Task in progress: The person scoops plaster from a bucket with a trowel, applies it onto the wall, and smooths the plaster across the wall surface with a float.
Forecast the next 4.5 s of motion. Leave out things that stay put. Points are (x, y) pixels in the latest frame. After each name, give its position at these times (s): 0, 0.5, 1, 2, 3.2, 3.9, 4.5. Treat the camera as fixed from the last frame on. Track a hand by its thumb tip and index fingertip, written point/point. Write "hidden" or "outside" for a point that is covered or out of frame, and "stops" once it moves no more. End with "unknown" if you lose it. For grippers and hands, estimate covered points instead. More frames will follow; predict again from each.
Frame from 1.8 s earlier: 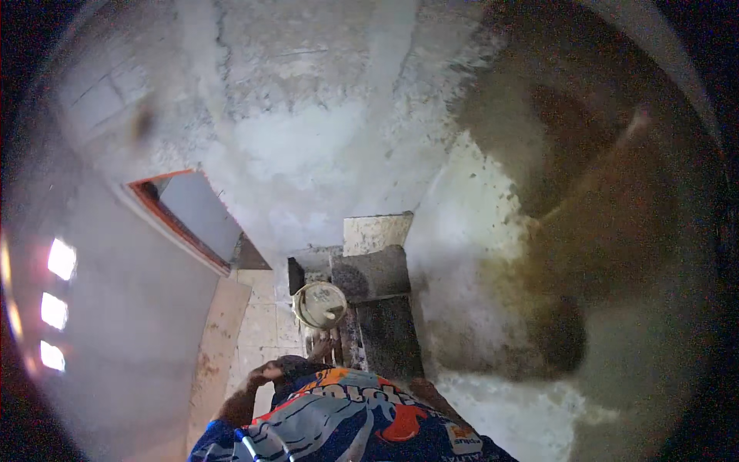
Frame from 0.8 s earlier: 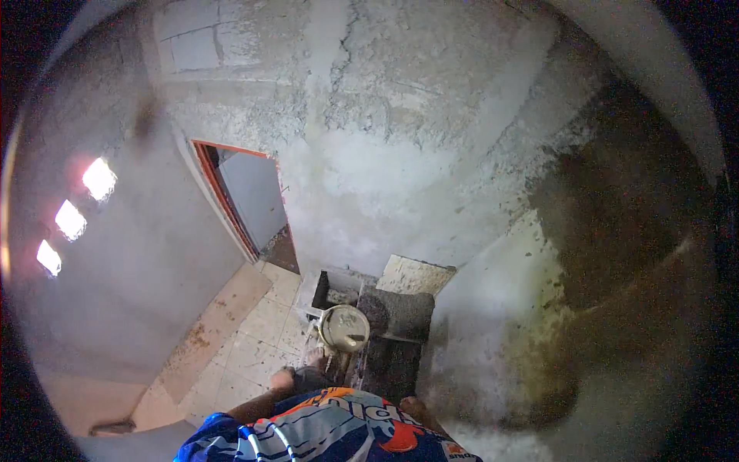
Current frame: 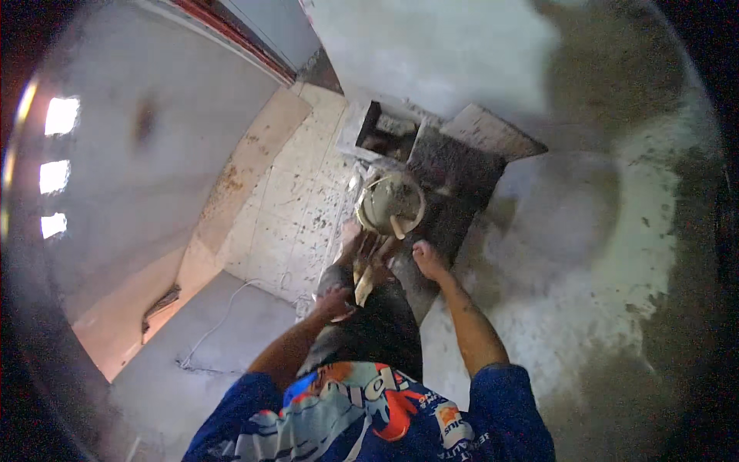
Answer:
pointed trowel with wooden handle: (395, 222) (386, 213) (396, 212) (398, 222) (385, 210) (384, 203) (376, 198)
left hand: (352, 312)/(348, 290) (351, 311)/(346, 297) (350, 303)/(343, 292) (338, 303)/(330, 295) (341, 301)/(333, 292) stops
right hand: (413, 251)/(415, 245) (381, 235)/(382, 226) (395, 223)/(400, 220) (385, 241)/(388, 238) (397, 221)/(391, 223) (384, 216)/(379, 221) (378, 206)/(371, 209)

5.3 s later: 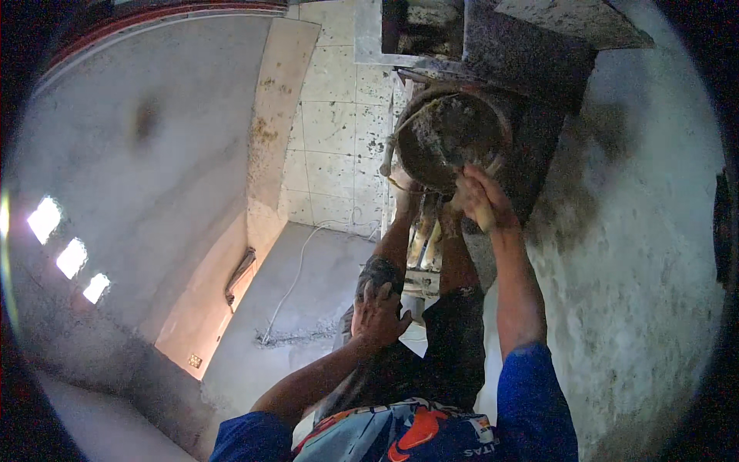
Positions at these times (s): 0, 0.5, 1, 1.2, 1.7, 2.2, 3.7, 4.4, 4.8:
pointed trowel with wooden handle: (460, 152) (476, 127) (481, 144) (450, 126) (476, 167) (443, 152) hidden (682, 357) (508, 171)
left hand: (408, 315)/(395, 300) (410, 314)/(397, 294) (410, 312)/(397, 295) (397, 316)/(383, 299) (411, 313)/(398, 298) (406, 313)/(393, 300) (383, 304)/(376, 284) (404, 330)/(395, 306) (390, 344)/(377, 321)
right hand: (468, 180)/(464, 189) (484, 145)/(483, 139) (509, 186)/(508, 188) (467, 142)/(470, 139) (483, 200)/(484, 197) (449, 178)/(445, 190) unknown

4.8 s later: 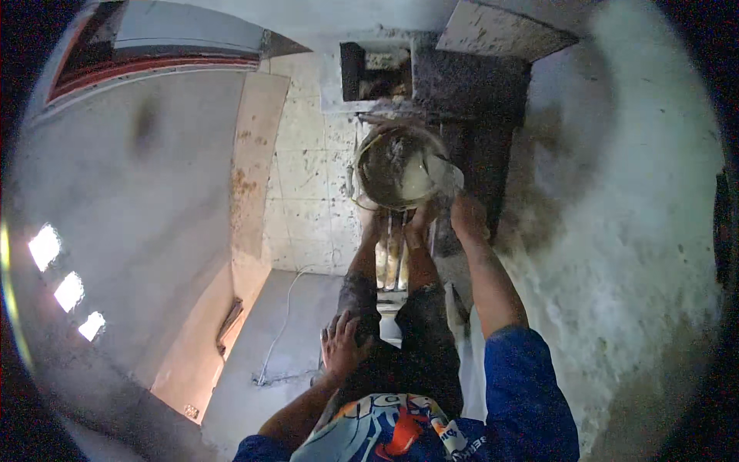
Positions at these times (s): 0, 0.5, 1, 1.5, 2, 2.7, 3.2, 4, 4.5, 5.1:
pointed trowel with wooden handle: (448, 181) (420, 182) (540, 264) hidden hidden hidden hidden (417, 174) (436, 183) hidden
left hand: (371, 339)/(357, 320) (367, 338)/(350, 321) (341, 307)/(332, 288) (325, 296)/(322, 288) (306, 303)/(301, 291) (317, 283)/(316, 273) (308, 337)/(303, 329) (374, 365)/(361, 349) (370, 358)/(359, 338) (312, 287)/(308, 276)
right hand: (448, 201)/(453, 201) (426, 209)/(434, 200) (557, 330)/(556, 303) unknown

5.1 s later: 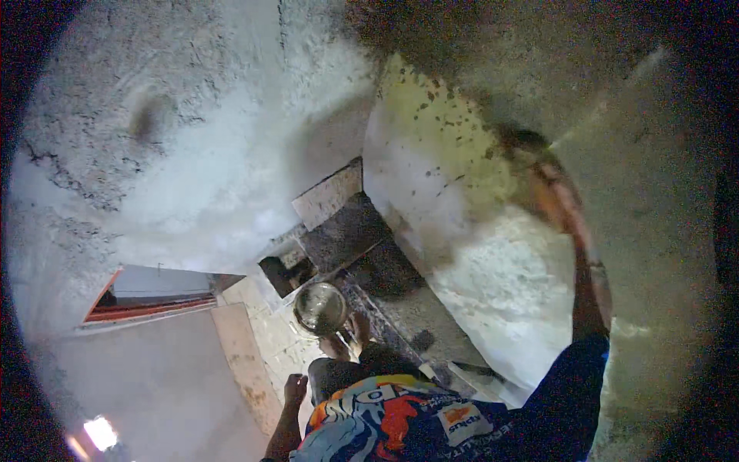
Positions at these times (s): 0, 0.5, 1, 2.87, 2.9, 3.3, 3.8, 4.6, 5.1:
pointed trowel with wooden handle: (525, 156) (505, 145) (598, 104) (335, 305) (335, 304) (340, 312) (330, 304) (444, 283) (618, 109)
left hand: (303, 375)/(301, 374) (302, 368)/(301, 367) (302, 369)/(304, 367) (369, 414)/(360, 411) (370, 414)/(360, 411) (366, 416)/(356, 411) (340, 396)/(332, 389) (306, 374)/(306, 368) (300, 362)/(301, 365)
right hand: (541, 174)/(530, 174) (521, 158)/(529, 146) (612, 134)/(612, 125) (346, 305)/(345, 302) (346, 304)/(345, 302) (350, 316)/(349, 309) (349, 310)/(355, 308) (449, 299)/(451, 294) (632, 114)/(631, 107)

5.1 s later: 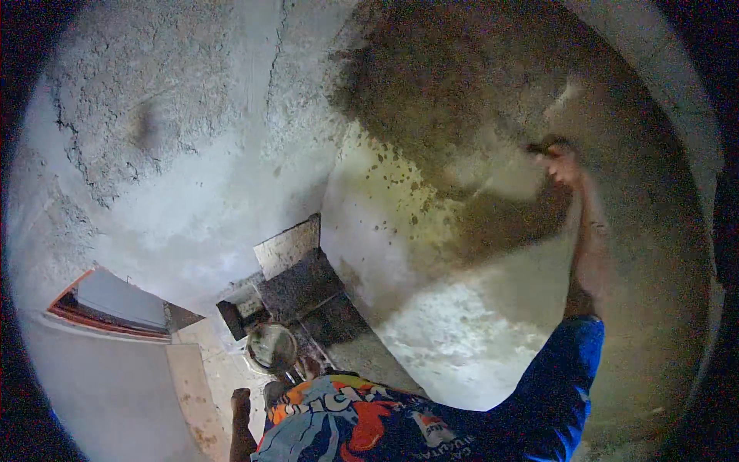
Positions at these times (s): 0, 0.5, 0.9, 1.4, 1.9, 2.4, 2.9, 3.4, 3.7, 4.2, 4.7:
pointed trowel with wooden handle: (529, 148) (561, 86) (467, 97) (433, 150) (291, 341) (289, 352) (280, 348) (451, 170) (498, 116) (493, 101) (492, 84)
left hand: (248, 391)/(248, 394) (254, 400)/(254, 401) (244, 405)/(245, 407) (262, 417)/(264, 421) (318, 433)/(308, 429) (320, 443)/(313, 441) (305, 432)/(296, 430) (263, 413)/(258, 411) (260, 406)/(258, 407) (259, 415)/(259, 416) (257, 396)/(262, 402)
right hand: (540, 149)/(543, 144) (585, 104)/(593, 97) (495, 133)/(491, 127) (441, 177)/(445, 161) (302, 344)/(305, 341) (298, 357)/(298, 351) (299, 353)/(302, 350) (462, 187)/(452, 174) (512, 126)/(515, 117) (520, 120)/(521, 112) (510, 90)/(515, 85)

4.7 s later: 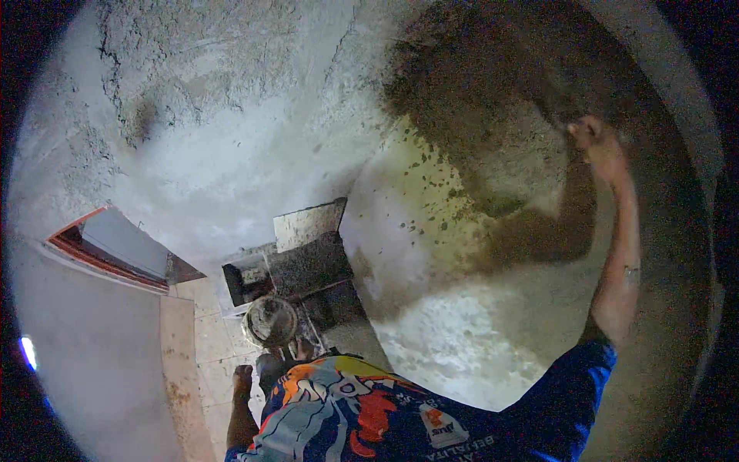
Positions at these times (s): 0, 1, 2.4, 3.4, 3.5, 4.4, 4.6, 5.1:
pointed trowel with wooden handle: (560, 113) (533, 140) (386, 271) (284, 323) (292, 314) (292, 352) (286, 353) (284, 346)
left hand: (247, 367)/(251, 374) (239, 377)/(239, 376) (262, 378)/(261, 378) (292, 407)/(282, 399) (292, 404)/(282, 397) (276, 306)/(274, 308) (275, 304)/(273, 305) (262, 294)/(263, 293)
right hand: (577, 124)/(580, 120) (539, 177)/(542, 162) (403, 292)/(408, 283) (297, 328)/(297, 324) (301, 327)/(303, 324) (289, 367)/(295, 367) (282, 367)/(286, 369) (280, 360)/(286, 361)

